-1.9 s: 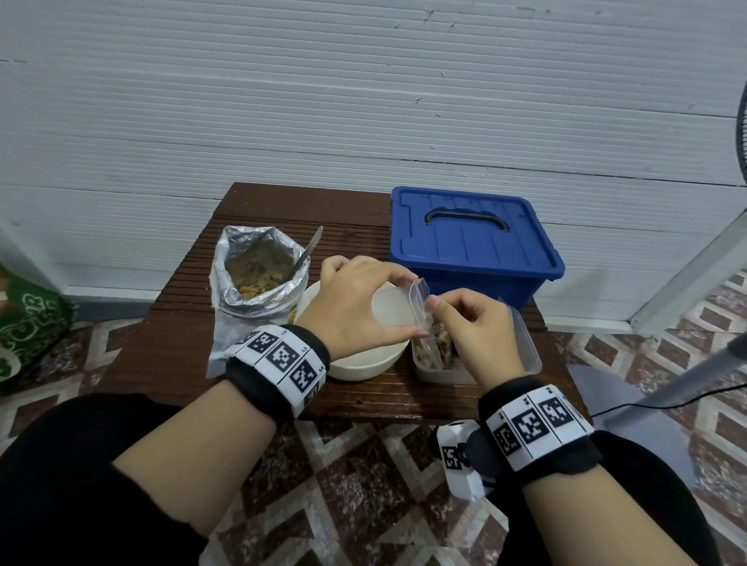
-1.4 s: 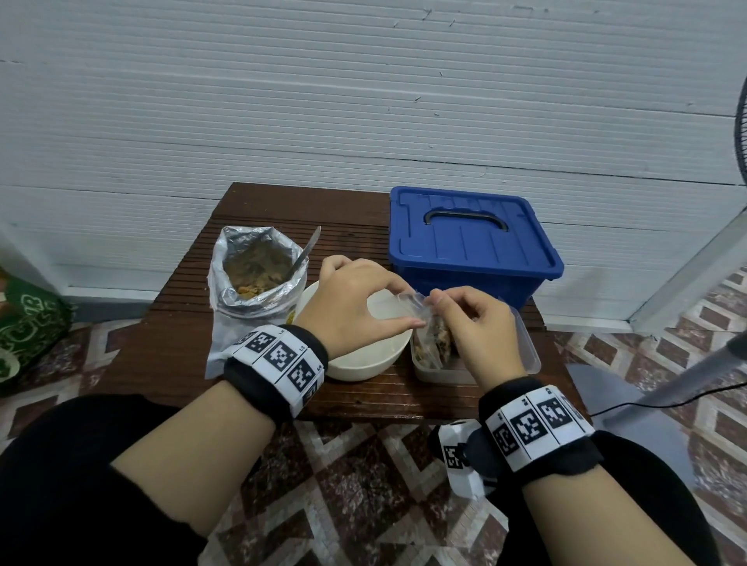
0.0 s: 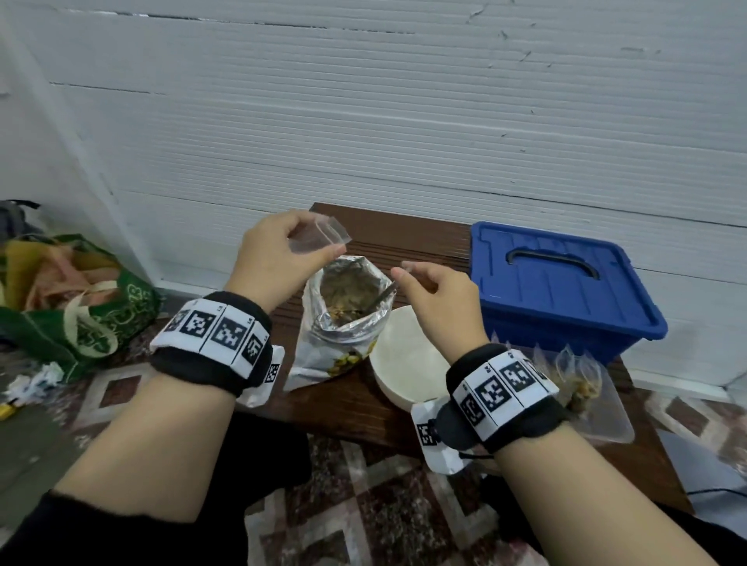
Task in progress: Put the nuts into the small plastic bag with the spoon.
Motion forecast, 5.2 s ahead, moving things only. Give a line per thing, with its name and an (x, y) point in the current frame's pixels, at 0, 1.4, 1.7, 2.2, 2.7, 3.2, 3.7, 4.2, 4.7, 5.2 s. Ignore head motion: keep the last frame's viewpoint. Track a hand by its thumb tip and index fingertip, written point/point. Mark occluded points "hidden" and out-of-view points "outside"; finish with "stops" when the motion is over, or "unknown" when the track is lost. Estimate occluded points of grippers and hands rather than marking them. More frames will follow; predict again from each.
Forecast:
metal spoon: (383, 296) (399, 285) (415, 270) (416, 250) (403, 202) (356, 292) (381, 298) (403, 281) (422, 251) (416, 246)
small clear plastic bag: (319, 236) (309, 244) (307, 266) (331, 271) (322, 245) (318, 258) (316, 263) (304, 258) (319, 269) (331, 272)
left hand: (346, 250)/(333, 228) (344, 258)/(329, 237) (340, 280)/(329, 264) (366, 294)/(353, 272) (348, 257)/(335, 248) (343, 263)/(332, 258) (347, 265)/(337, 261) (335, 263)/(324, 255) (342, 285)/(339, 264) (360, 295)/(352, 268)
right hand: (395, 268)/(396, 269) (448, 251)/(426, 262) (479, 233)/(453, 249) (471, 212)/(444, 226) (461, 172)/(438, 174) (372, 287)/(359, 295) (405, 269)/(389, 285) (455, 241)/(431, 260) (488, 203)/(460, 220) (469, 205)/(443, 219)

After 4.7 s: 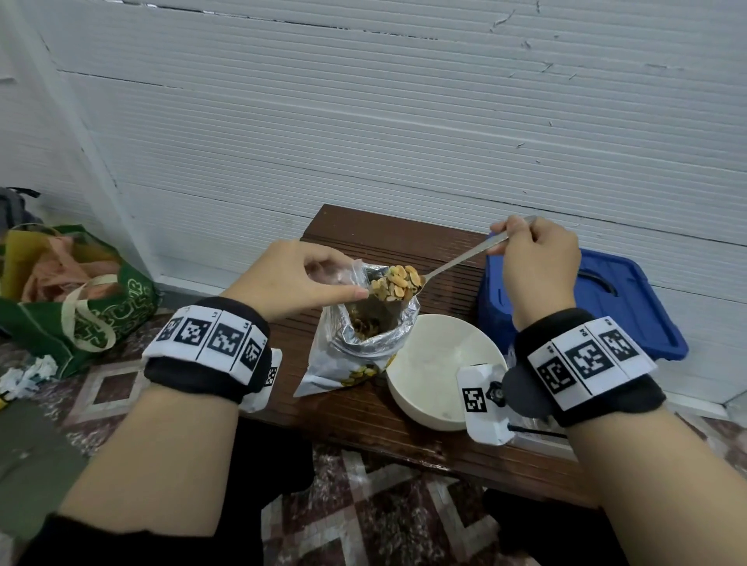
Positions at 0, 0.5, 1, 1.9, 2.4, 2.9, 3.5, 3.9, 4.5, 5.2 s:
metal spoon: (449, 264) (442, 257) (435, 261) (446, 217) (405, 277) (392, 299) (421, 295) (452, 261) (434, 245) (437, 201)
small clear plastic bag: (343, 278) (354, 280) (358, 283) (347, 258) (348, 267) (351, 269) (341, 268) (332, 282) (357, 273) (339, 248)
left hand: (368, 296)/(362, 273) (384, 305)/(374, 276) (389, 306)/(374, 278) (373, 259)/(358, 255) (371, 264)/(361, 259) (377, 268)/(365, 261) (364, 253)/(357, 257) (361, 274)/(352, 274) (383, 285)/(370, 263) (364, 253)/(346, 243)
right hand: (518, 217)/(489, 233) (497, 218)/(469, 230) (486, 223)/(461, 244) (515, 184)/(486, 188) (433, 248)/(413, 248) (402, 284)/(387, 294) (468, 257)/(443, 269) (515, 227)/(486, 238) (490, 205)/(464, 219) (505, 168)/(477, 171)

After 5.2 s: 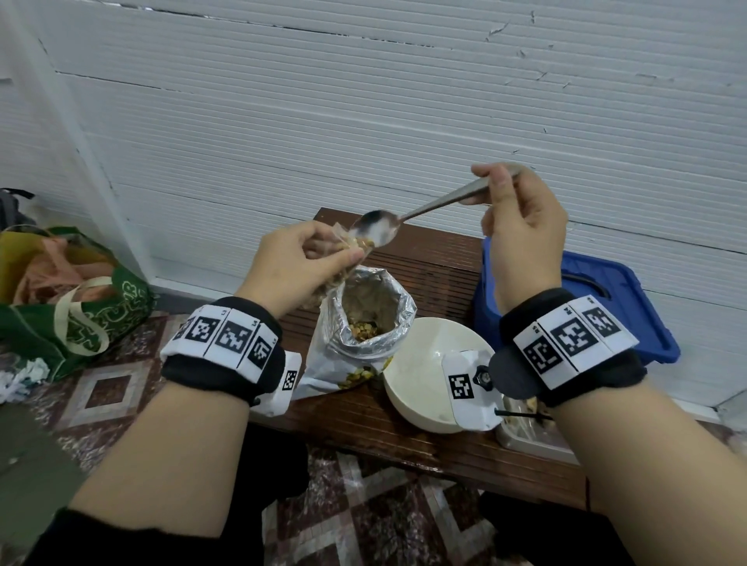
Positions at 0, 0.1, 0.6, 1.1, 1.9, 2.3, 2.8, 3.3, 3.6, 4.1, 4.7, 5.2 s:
metal spoon: (434, 205) (454, 204) (404, 306) stops
small clear plastic bag: (337, 251) (329, 254) (357, 249) (429, 276) (556, 346) (561, 401) (538, 411) (533, 407) hidden hidden hidden hidden
left hand: (362, 256)/(344, 246) (354, 246)/(335, 242) (373, 241)/(369, 223) (451, 268)/(449, 240) (564, 366)/(551, 300) (483, 368)/(473, 339) (465, 410)/(456, 365) (460, 351)/(462, 357) (484, 335)/(489, 331) (498, 322)/(491, 325) (516, 383)/(509, 332) (518, 372)/(508, 344)
right hand: (501, 174)/(474, 176) (526, 176)/(502, 175) (426, 277)/(415, 284) (480, 272)/(448, 285) (582, 306)/(564, 325) (566, 359)/(563, 383) (537, 382)/(541, 404) (542, 365)/(538, 374) (481, 380)/(501, 338) (500, 371)/(504, 377) (517, 360)/(519, 370) (540, 353)/(537, 362)

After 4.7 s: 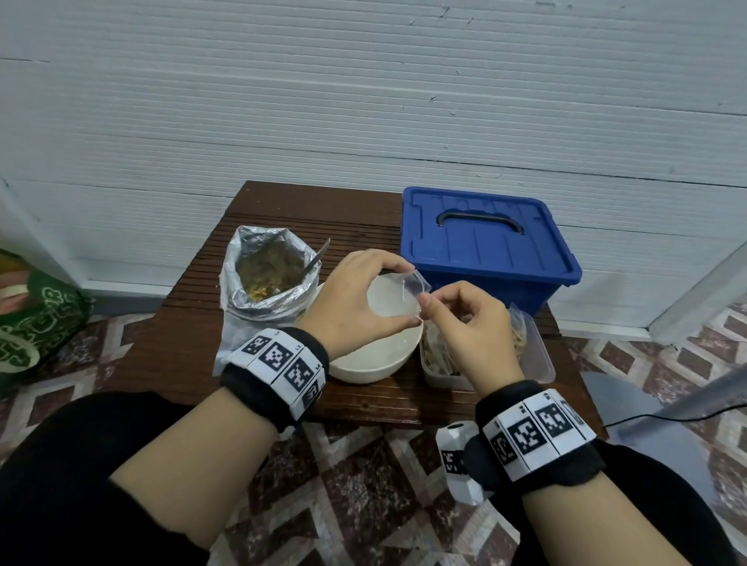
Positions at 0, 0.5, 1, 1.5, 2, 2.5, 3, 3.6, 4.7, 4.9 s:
metal spoon: (312, 263) (312, 263) (312, 263) (312, 263) (289, 257) (298, 272) (320, 260) (345, 215) (298, 174) (325, 159)
small clear plastic bag: (405, 292) (404, 293) (375, 203) (243, 200) (246, 239) (253, 243) (236, 229) (235, 246) (240, 225) (221, 219)
left hand: (421, 322)/(412, 273) (421, 310)/(411, 284) (403, 225)/(382, 184) (270, 222)/(252, 188) (273, 256)/(262, 227) (281, 259)/(270, 229) (265, 251)/(251, 216) (261, 271)/(254, 235) (270, 238)/(256, 221) (256, 235)/(236, 219)
right hand: (422, 299)/(424, 309) (440, 288)/(439, 298) (433, 246)/(427, 260) (316, 237)/(329, 237) (303, 249)/(295, 252) (307, 247)/(305, 269) (355, 221)/(335, 238) (402, 167)/(373, 186) (336, 130)/(313, 142) (381, 116)/(357, 128)

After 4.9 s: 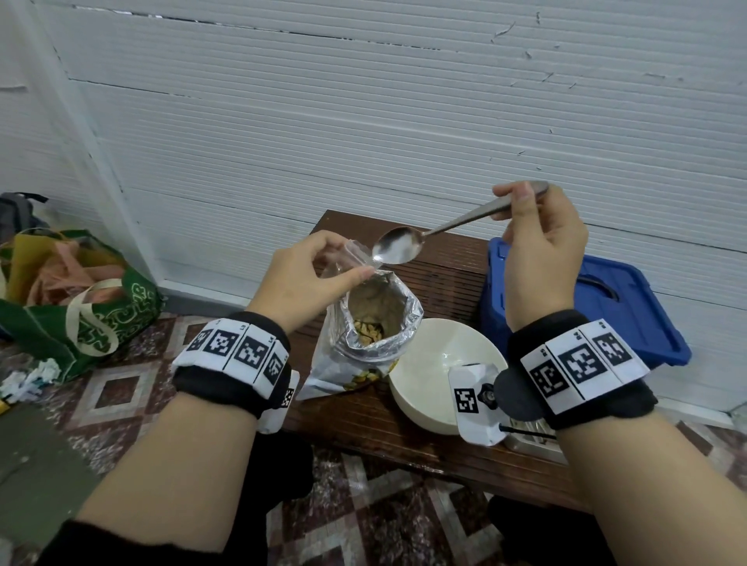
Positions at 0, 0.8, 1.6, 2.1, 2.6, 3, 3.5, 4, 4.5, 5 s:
metal spoon: (458, 221) (381, 310) (423, 303) (453, 261) (430, 252) (419, 223) (440, 263) (388, 313) (407, 316) (431, 298)
small clear plastic bag: (347, 260) (347, 277) (343, 268) (348, 280) (362, 281) (358, 260) (342, 270) stops
left hand: (374, 278)/(360, 262) (372, 290)/(357, 266) (367, 283)/(353, 261) (370, 304)/(360, 272) (391, 303)/(378, 271) (383, 271)/(369, 255) (369, 274)/(352, 262) (370, 276)/(352, 262) (370, 278)/(353, 268) (367, 285)/(351, 263)
right hand: (523, 189)/(500, 198) (391, 306)/(384, 314) (470, 266)/(446, 281) (522, 227)/(492, 238) (484, 211)/(457, 224) (467, 190)/(442, 197) (492, 223)/(468, 236) (396, 306)/(386, 315) (438, 281)/(420, 297) (490, 259)/(464, 270)

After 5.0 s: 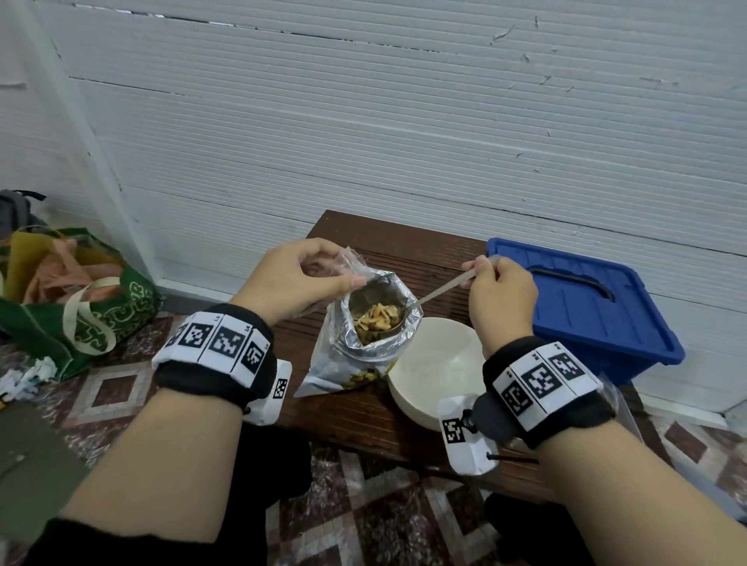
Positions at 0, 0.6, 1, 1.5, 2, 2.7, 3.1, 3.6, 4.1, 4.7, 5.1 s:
metal spoon: (430, 296) (445, 255) (430, 252) (421, 224) (433, 269) (406, 310) stops
small clear plastic bag: (341, 272) (352, 280) (360, 278) (359, 264) (331, 252) (412, 247) (534, 309) (608, 408) (575, 415) hidden hidden
left hand: (367, 282)/(351, 261) (377, 305)/(369, 275) (385, 304)/(375, 269) (381, 281)/(369, 261) (353, 241)/(332, 227) (441, 245)/(429, 213) (560, 319)/(557, 280) (516, 370)/(502, 346) (469, 391)/(448, 353) (480, 388)/(459, 358) (474, 365)/(473, 350)
right hand: (488, 258)/(463, 269) (504, 212)/(478, 225) (485, 212)/(459, 230) (469, 185)/(445, 192) (485, 232)/(462, 242) (485, 259)/(459, 279) (569, 279)/(556, 308) (611, 369)/(614, 399) (574, 398)/(580, 418) (568, 376)/(559, 379) (548, 377)/(543, 373)

